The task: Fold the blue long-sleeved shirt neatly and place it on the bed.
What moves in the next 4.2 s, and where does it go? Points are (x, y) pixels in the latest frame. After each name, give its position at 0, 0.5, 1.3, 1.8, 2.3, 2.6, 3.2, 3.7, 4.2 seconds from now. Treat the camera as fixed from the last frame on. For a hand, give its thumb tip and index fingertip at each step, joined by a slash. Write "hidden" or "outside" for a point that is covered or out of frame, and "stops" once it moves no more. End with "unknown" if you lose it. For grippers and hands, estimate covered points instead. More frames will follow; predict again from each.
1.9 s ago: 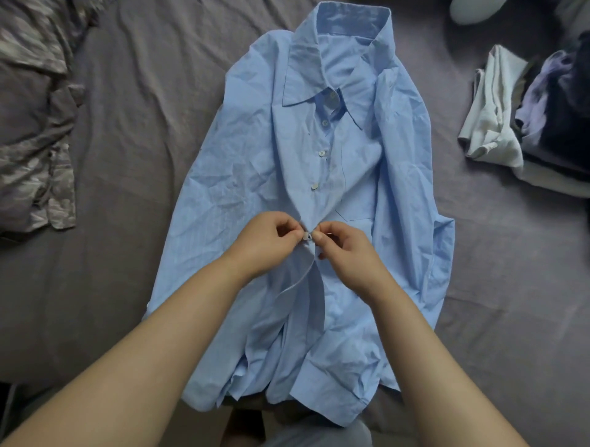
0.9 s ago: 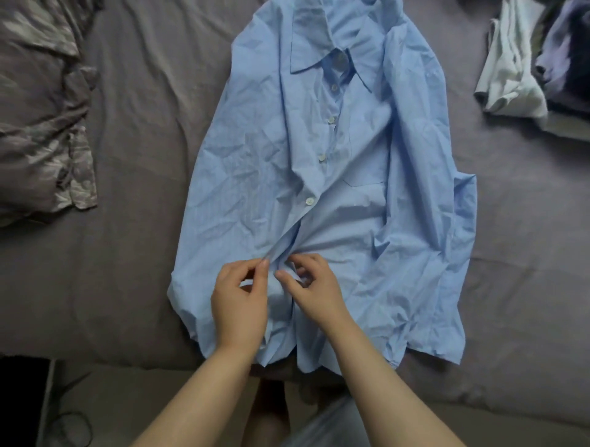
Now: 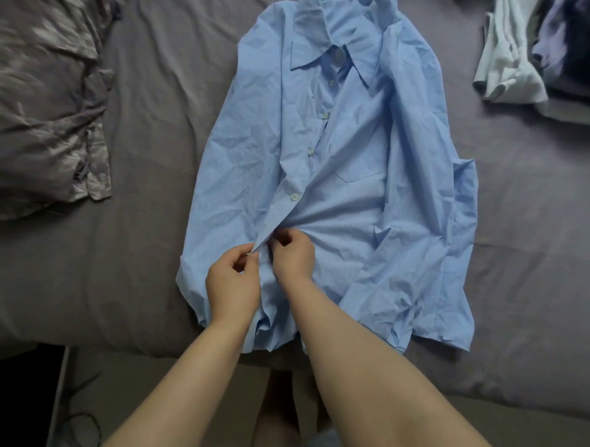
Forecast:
blue long-sleeved shirt: (318, 180) (323, 177) (330, 176) (331, 177) (331, 176) (330, 176) stops
left hand: (252, 248)/(254, 242) (294, 250)/(297, 247) (308, 267)/(317, 256) (311, 251)/(318, 250) (302, 262)/(316, 254) (314, 262)/(319, 257) (321, 262)/(316, 258) (311, 257)/(313, 255) (309, 251)/(314, 260)
right hand: (275, 236)/(271, 235) (312, 258)/(307, 255) (327, 259)/(321, 255) (322, 255)/(318, 251) (318, 256)/(315, 253) (320, 260)/(317, 255) (321, 255)/(317, 254) (320, 257)/(323, 252) (320, 259)/(322, 260)

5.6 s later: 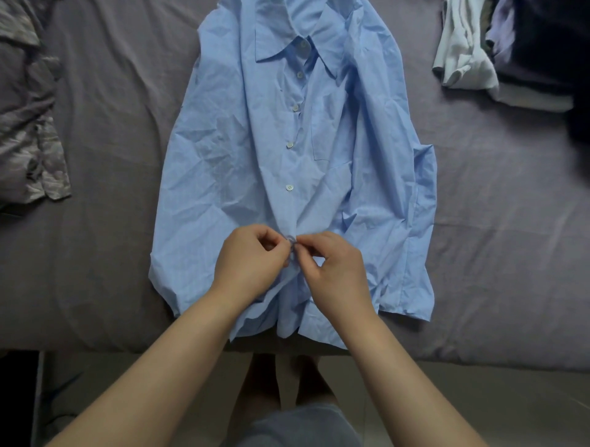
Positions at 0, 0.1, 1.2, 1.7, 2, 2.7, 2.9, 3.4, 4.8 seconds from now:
blue long-sleeved shirt: (292, 170) (292, 170) (293, 170) (294, 174) (294, 174) (304, 186) (298, 183) (289, 177) (313, 217)
left hand: (288, 236)/(290, 247) (288, 237)/(290, 245) (291, 244)/(286, 253) (263, 238)/(270, 245) (235, 288)/(176, 257) (97, 273)/(122, 295) (176, 280)/(157, 303) (30, 232)/(74, 228) (234, 261)/(209, 240)
right hand: (296, 242)/(290, 241) (299, 239)/(293, 238) (299, 241)/(292, 246) (326, 233)/(334, 222) (371, 271)/(384, 271) (469, 257)/(476, 257) (396, 269)/(416, 305) (407, 302)/(383, 293) (458, 274)/(467, 262)

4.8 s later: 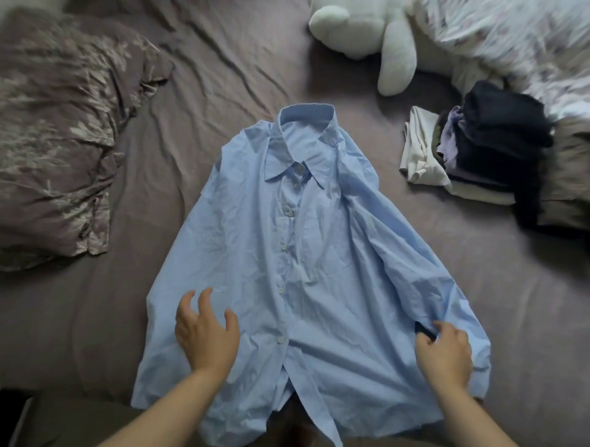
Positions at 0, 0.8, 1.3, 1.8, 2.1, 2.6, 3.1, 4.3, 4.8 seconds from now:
blue long-sleeved shirt: (300, 281) (292, 264) (307, 230) (309, 209) (306, 214) (311, 198) (310, 189) (309, 224) (312, 233)
left hand: (228, 315)/(210, 295) (274, 139)/(272, 119) (263, 87)/(259, 88) (274, 115)/(262, 114) (279, 92)/(271, 96) (310, 149)/(301, 132) (307, 140)/(298, 122) (299, 396)/(313, 364) (320, 373)/(327, 361)
right hand: (425, 340)/(434, 329) (353, 159)/(352, 163) (390, 103)/(397, 103) (373, 135)/(383, 129) (362, 110)/(368, 117) (331, 128)/(343, 115) (336, 161)/(349, 149) (440, 386)/(436, 378) (434, 359)/(443, 362)

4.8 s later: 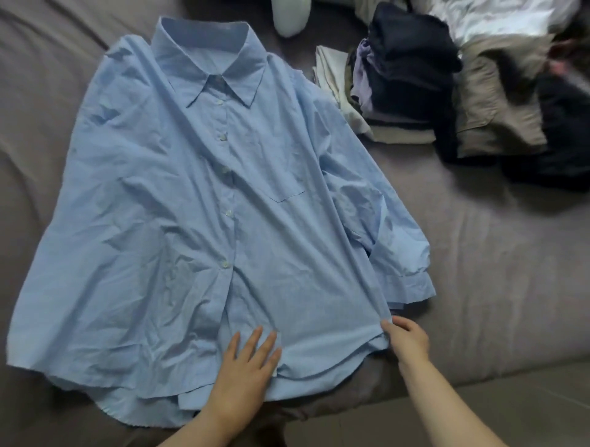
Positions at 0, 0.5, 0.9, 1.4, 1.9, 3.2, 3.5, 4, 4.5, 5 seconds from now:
blue long-sleeved shirt: (226, 217) (237, 215) (250, 212) (255, 206) (239, 138) (229, 216) (235, 206) (222, 212) (222, 217) (223, 221)
left hand: (264, 373)/(273, 354) (401, 287)/(379, 266) (483, 248)/(464, 268) (533, 223)/(500, 234) (324, 152)/(360, 180) (270, 133)/(267, 136) (281, 93)/(280, 96) (269, 277)/(239, 283) (234, 352)/(241, 358) outside
right hand: (382, 320)/(391, 319) (518, 204)/(490, 203) (529, 259)/(517, 258) outside/(589, 207) (412, 127)/(415, 100) (359, 167)/(360, 178) (334, 196)/(347, 205) (303, 295)/(313, 298) (316, 345)/(319, 347) (224, 345)/(238, 332)

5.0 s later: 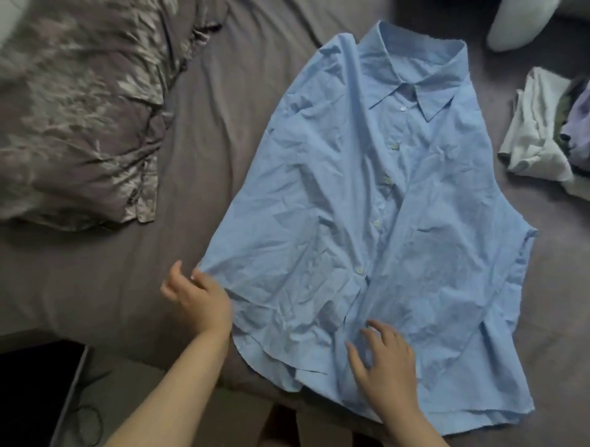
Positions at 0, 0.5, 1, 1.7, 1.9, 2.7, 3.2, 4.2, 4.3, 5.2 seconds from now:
blue long-sleeved shirt: (378, 230) (374, 222) (334, 211) (351, 217) (354, 227) (370, 224) (363, 226) (370, 218) (367, 217) (364, 231)
left hand: (194, 271)/(179, 267) (231, 255)/(232, 255) (78, 249)/(73, 242) (317, 284)/(276, 287) (251, 287)/(258, 286) (181, 289)/(180, 285) (248, 176)/(272, 199) (262, 158)/(265, 166) (255, 167)/(273, 180) (348, 364)/(338, 335)
right hand: (348, 344)/(358, 336) (267, 252)/(281, 229) (173, 212)/(203, 213) outside/(128, 11) (236, 38)/(227, 42) (308, 313)/(311, 320) (297, 113)/(308, 135) (332, 83)/(341, 71) (332, 85)/(351, 91) (438, 332)/(445, 331)

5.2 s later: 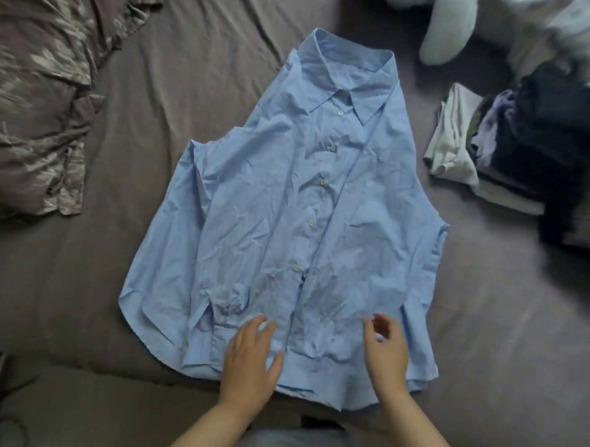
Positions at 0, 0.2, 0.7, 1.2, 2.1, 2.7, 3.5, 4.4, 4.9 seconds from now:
blue long-sleeved shirt: (304, 226) (304, 226) (308, 227) (303, 232) (244, 217) (242, 213) (270, 252) (274, 237) (270, 222)
left hand: (282, 352)/(275, 325) (362, 410)/(346, 337) (444, 394)/(393, 331) (353, 329)/(357, 335) (152, 297)/(145, 293) (158, 256)/(137, 258) (206, 345)/(199, 334) (284, 170)/(269, 141) (283, 109)/(283, 110)
right hand: (364, 318)/(370, 317) (409, 308)/(442, 310) (440, 223)/(456, 230) (417, 193)/(417, 192) (182, 149)/(182, 153) (223, 299)/(233, 264) (325, 347)/(332, 347) (301, 159)/(313, 140) (309, 107)/(312, 90)

